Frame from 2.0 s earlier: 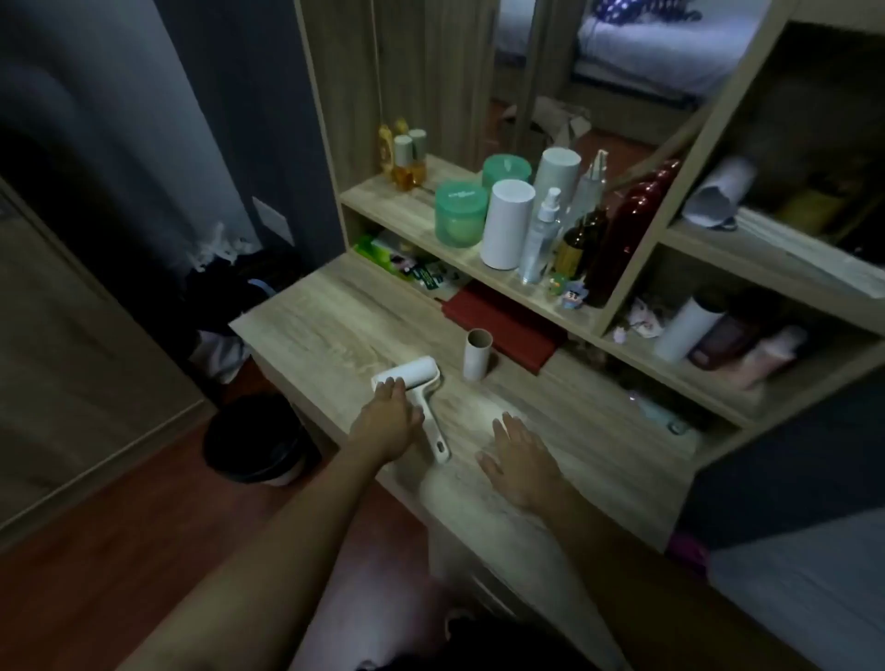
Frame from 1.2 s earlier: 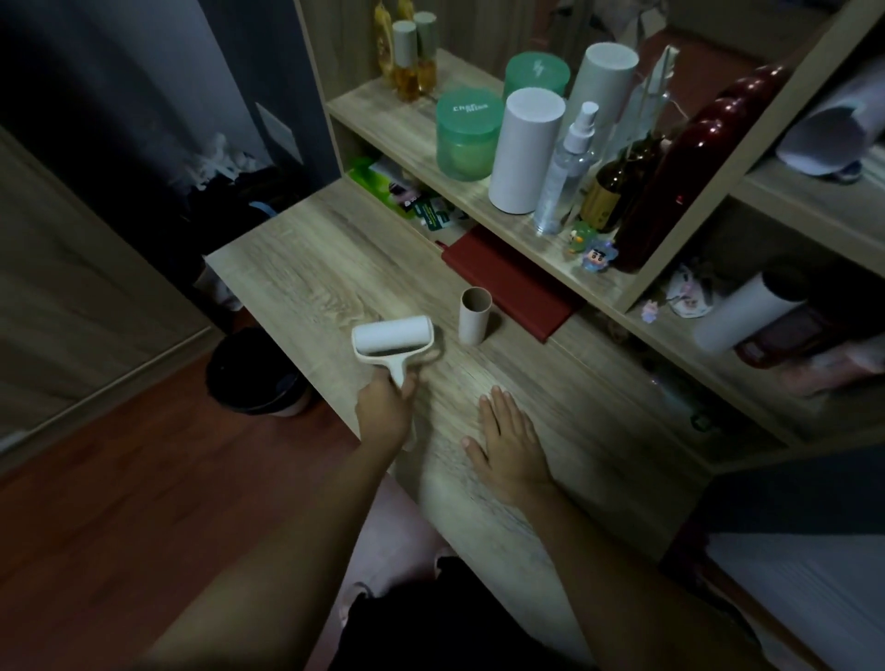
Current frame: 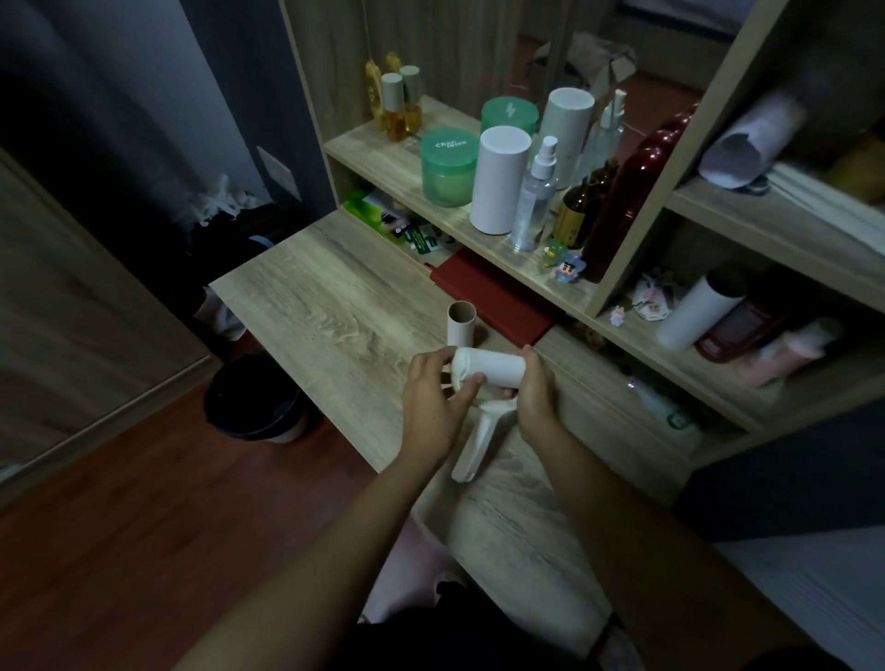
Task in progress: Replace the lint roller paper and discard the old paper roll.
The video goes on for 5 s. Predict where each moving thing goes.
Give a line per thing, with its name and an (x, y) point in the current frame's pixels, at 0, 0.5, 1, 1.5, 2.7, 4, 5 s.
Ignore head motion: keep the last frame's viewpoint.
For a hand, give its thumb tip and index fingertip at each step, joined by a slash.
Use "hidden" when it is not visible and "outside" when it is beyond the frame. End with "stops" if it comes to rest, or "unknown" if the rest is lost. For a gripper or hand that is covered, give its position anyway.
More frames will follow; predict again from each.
white lint roller handle: (488, 418) (509, 423) (512, 421) (492, 422) (486, 420) (486, 416) (481, 423)
white lint paper roll: (489, 368) (511, 373) (508, 373) (499, 368) (468, 363) (456, 360) (443, 369)
round white end cap: (458, 367) (488, 379) (483, 381) (468, 368) hidden hidden hidden
left hand: (480, 375)/(460, 350) (514, 389)/(483, 369) (506, 386)/(477, 370) (485, 375)/(466, 346) (450, 363)/(426, 341) (432, 357)/(414, 342) (420, 376)/(420, 378)
right hand: (521, 353)/(507, 358) (531, 350)/(513, 357) (532, 352)/(515, 356) (531, 355)/(513, 354) (510, 340)/(495, 347) (501, 336)/(479, 341) (480, 342)/(477, 350)

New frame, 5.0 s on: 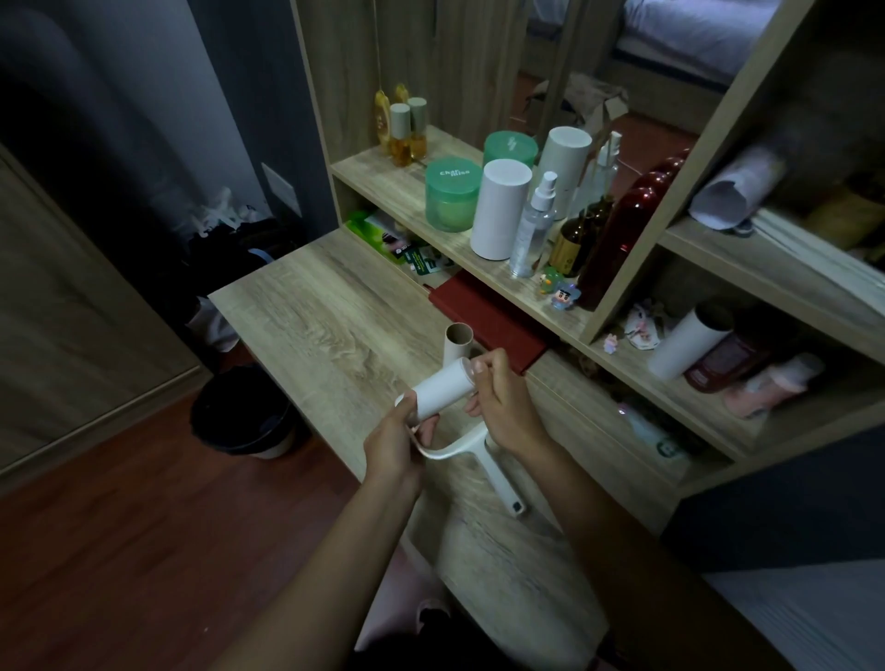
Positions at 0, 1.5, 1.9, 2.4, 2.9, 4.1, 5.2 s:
white lint roller handle: (476, 444) (486, 464) stops
white lint paper roll: (440, 389) (418, 396) (415, 402) (388, 402) (376, 407) (485, 375) (473, 336)
round white end cap: hidden (453, 380) (450, 387) (448, 401) stops
round white end cap: hidden (383, 404) (379, 408) (350, 414) (336, 419) (417, 380) (414, 429)
left hand: (416, 395)/(417, 397) (397, 394)/(395, 390) (394, 398)/(392, 392) (363, 403)/(360, 401) (351, 407)/(346, 405) (429, 384)/(414, 368) (399, 400)/(385, 374)
right hand: (477, 364)/(474, 372) (474, 369)/(468, 356) (444, 384)/(440, 367) (436, 404)/(437, 380) (446, 417)/(432, 396) (525, 355)/(500, 350) (510, 321)/(481, 315)

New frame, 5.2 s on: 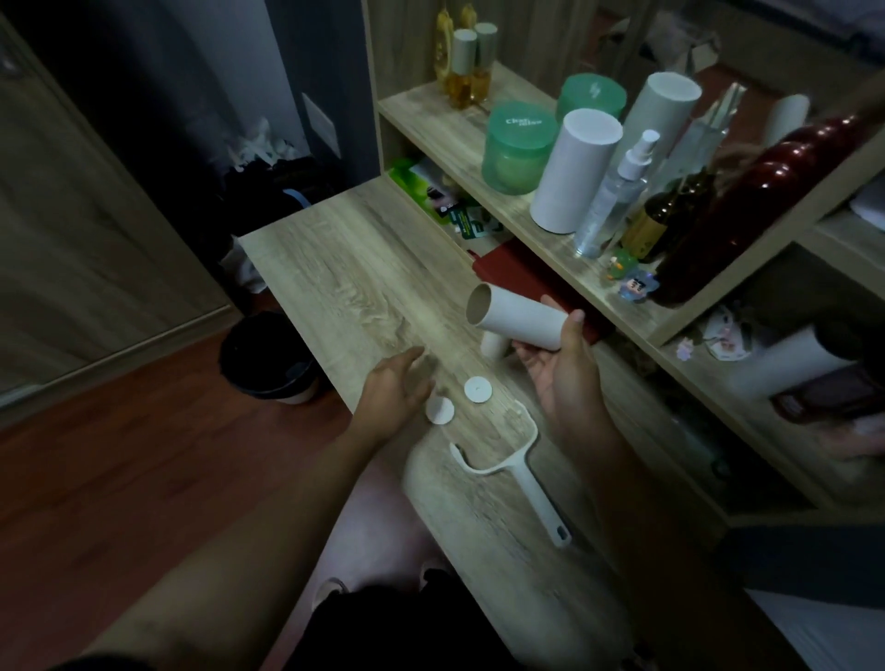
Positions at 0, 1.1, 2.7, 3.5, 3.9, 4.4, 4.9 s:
white lint paper roll: (519, 317) (285, 361) (298, 369) stops
round white end cap: (440, 410) (440, 410) (440, 410) (440, 410) (440, 410) (438, 376) (462, 328)
left hand: (431, 381)/(418, 349) (203, 345)/(197, 338) (136, 265)/(133, 257) (372, 366)/(373, 341) (445, 421)/(443, 405) (445, 387)/(440, 377) (468, 343)/(463, 317)
right hand: (572, 311)/(537, 299) (265, 334)/(273, 338) (178, 279)/(203, 272) (415, 389)/(439, 370) (492, 364)/(528, 323) (489, 348)/(499, 324) (479, 355)/(481, 310)

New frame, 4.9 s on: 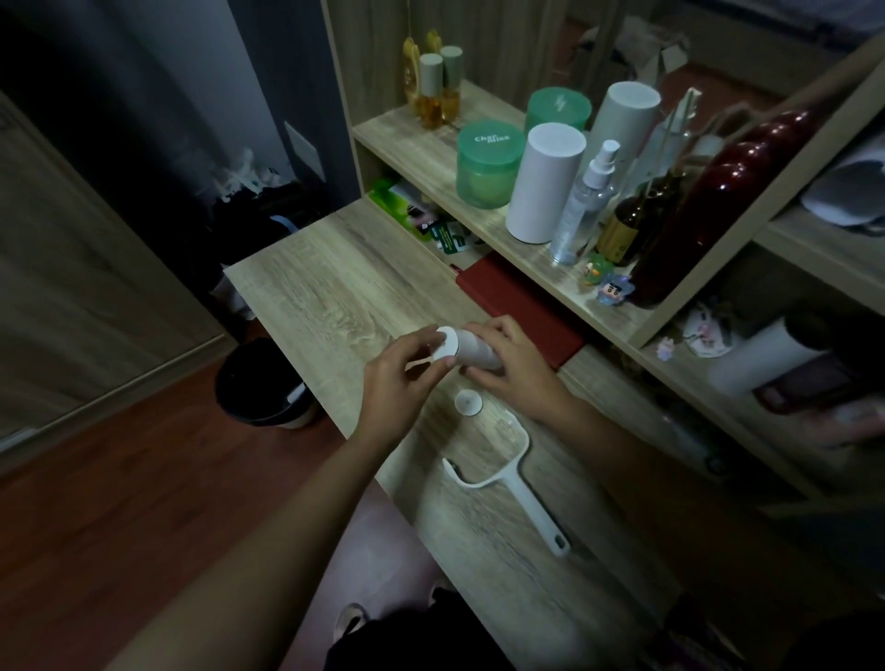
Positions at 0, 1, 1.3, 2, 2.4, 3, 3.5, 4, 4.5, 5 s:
white lint roller handle: (509, 475) (509, 475) (509, 475) (509, 475) (509, 475) (509, 475) (509, 475) (502, 478) (501, 422) (496, 430)
white lint paper roll: (473, 350) (409, 336) (400, 341) (414, 348) (418, 348) (402, 340) (419, 346) (421, 353) (432, 402) (435, 408)
round white end cap: (469, 403) (463, 404) (466, 363) (465, 342) (468, 343) (457, 342) (449, 341) (453, 353) (453, 443) (449, 457)
round white end cap: (444, 344) (385, 329) (367, 335) (363, 349) (370, 350) (353, 344) hidden hidden hidden hidden
left hand: (450, 359)/(444, 334) (393, 346)/(380, 327) (376, 343)/(364, 329) (362, 353)/(366, 353) (375, 355)/(375, 355) (363, 332)/(364, 338) (388, 337)/(393, 343) (389, 342)/(392, 347) (416, 378)/(421, 367) (421, 382)/(420, 363)
right hand: (464, 370)/(463, 325) (454, 417)/(452, 384) (455, 369)/(464, 351) (459, 352)/(461, 319) (463, 344)/(464, 317) (438, 350)/(448, 313) (506, 393)/(528, 374) (517, 426)/(524, 439) (490, 344)/(482, 362) (477, 345)/(473, 361)

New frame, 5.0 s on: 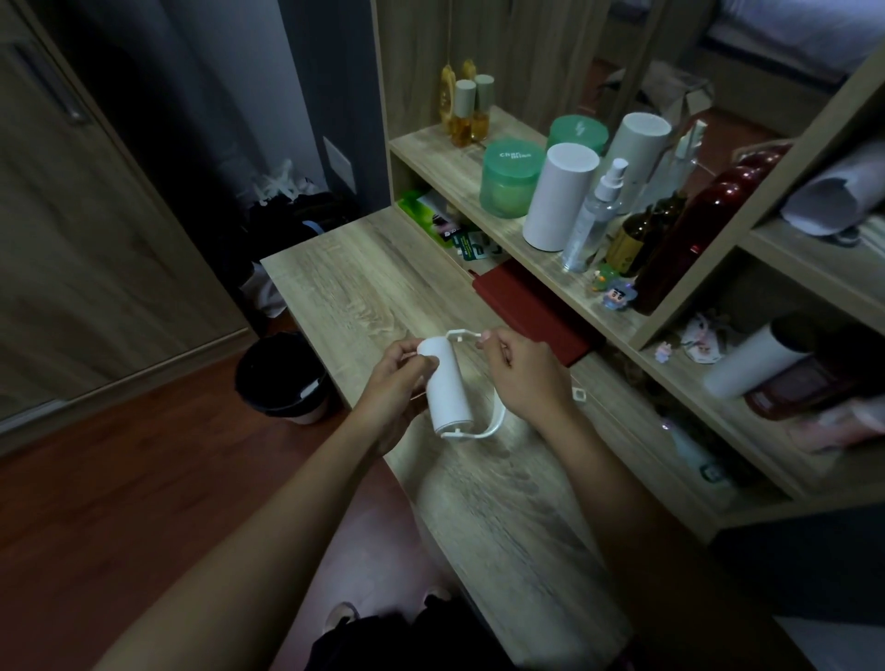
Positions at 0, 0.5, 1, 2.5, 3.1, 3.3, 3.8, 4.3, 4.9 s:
white lint roller handle: (499, 404) (482, 394) (464, 388) (451, 383) (459, 373) (477, 374) (470, 383) (453, 376) (178, 264)
white lint paper roll: (445, 386) (431, 362) (416, 360) (441, 325) (448, 317) (474, 316) (465, 325) (438, 325) (189, 238)
left hand: (435, 360)/(435, 345) (454, 366)/(423, 324) (441, 369)/(419, 321) (436, 352)/(447, 287) (452, 327)/(437, 246) (462, 377)/(462, 312) (459, 386)/(458, 324) (438, 356)/(424, 312) (50, 200)/(92, 239)
right hand: (488, 329)/(483, 346) (479, 315)/(475, 337) (458, 319)/(456, 351) (431, 395)/(431, 390) (440, 387)/(436, 378) (446, 389)/(449, 388) (450, 398)/(447, 394) (437, 392)/(435, 391) (194, 291)/(199, 294)

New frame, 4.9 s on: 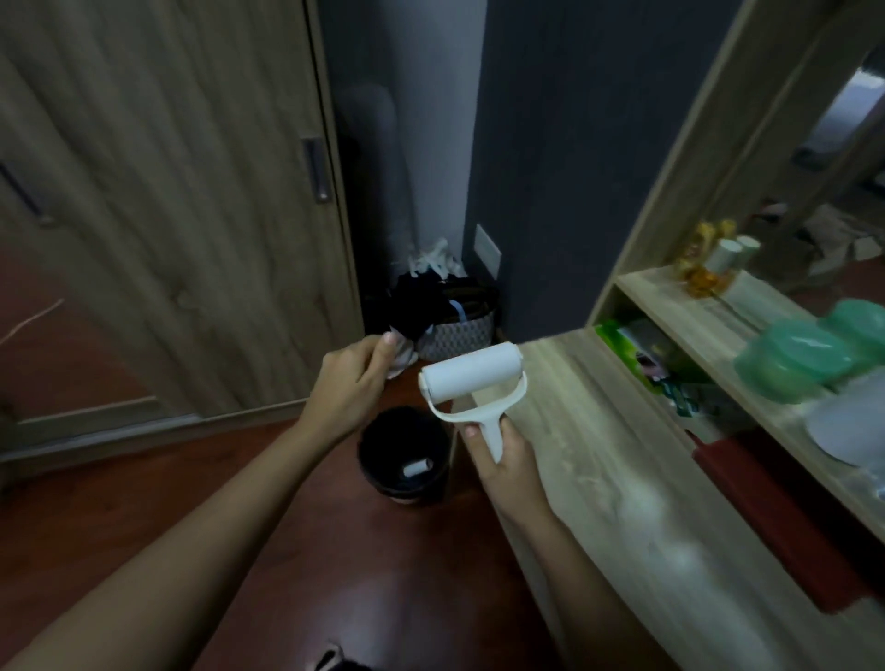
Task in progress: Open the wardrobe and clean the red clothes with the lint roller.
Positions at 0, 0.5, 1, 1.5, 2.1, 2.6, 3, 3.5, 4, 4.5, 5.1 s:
white lint roller handle: (488, 416) (381, 282) (380, 190) (368, 168) (241, 175) (179, 182) (157, 177) (164, 168) (166, 114) outside (4, 71)
white lint paper roll: (472, 372) (368, 248) (372, 165) (362, 145) (230, 150) (167, 157) (144, 152) (153, 144) (149, 90) outside outside
round white end cap: (426, 383) (334, 259) (344, 174) (337, 154) (204, 161) (141, 169) (117, 166) (126, 157) (122, 102) outside outside
wooden sliding wardrobe door: (194, 221) (194, 221) (203, 113) (194, 108) outside outside outside outside stops
red polo shirt: hidden hidden hidden hidden (81, 64) (81, 64) (81, 64) (81, 64) (35, 39) (23, 32) (2, 20)
left hand: (392, 331)/(392, 358) (301, 261)/(298, 252) (309, 190)/(304, 197) (295, 187)/(297, 185) (139, 188)/(135, 190) (28, 193)/(18, 196) outside (39, 76)/(20, 66) outside outside outside
right hand: (467, 429)/(466, 430) (362, 279)/(365, 294) (368, 193)/(370, 203) (353, 170)/(356, 178) (225, 178)/(231, 190) (170, 190)/(168, 197) (149, 186)/(145, 190) (158, 176)/(153, 182) (157, 121)/(158, 122) outside (1, 70)/(12, 90)

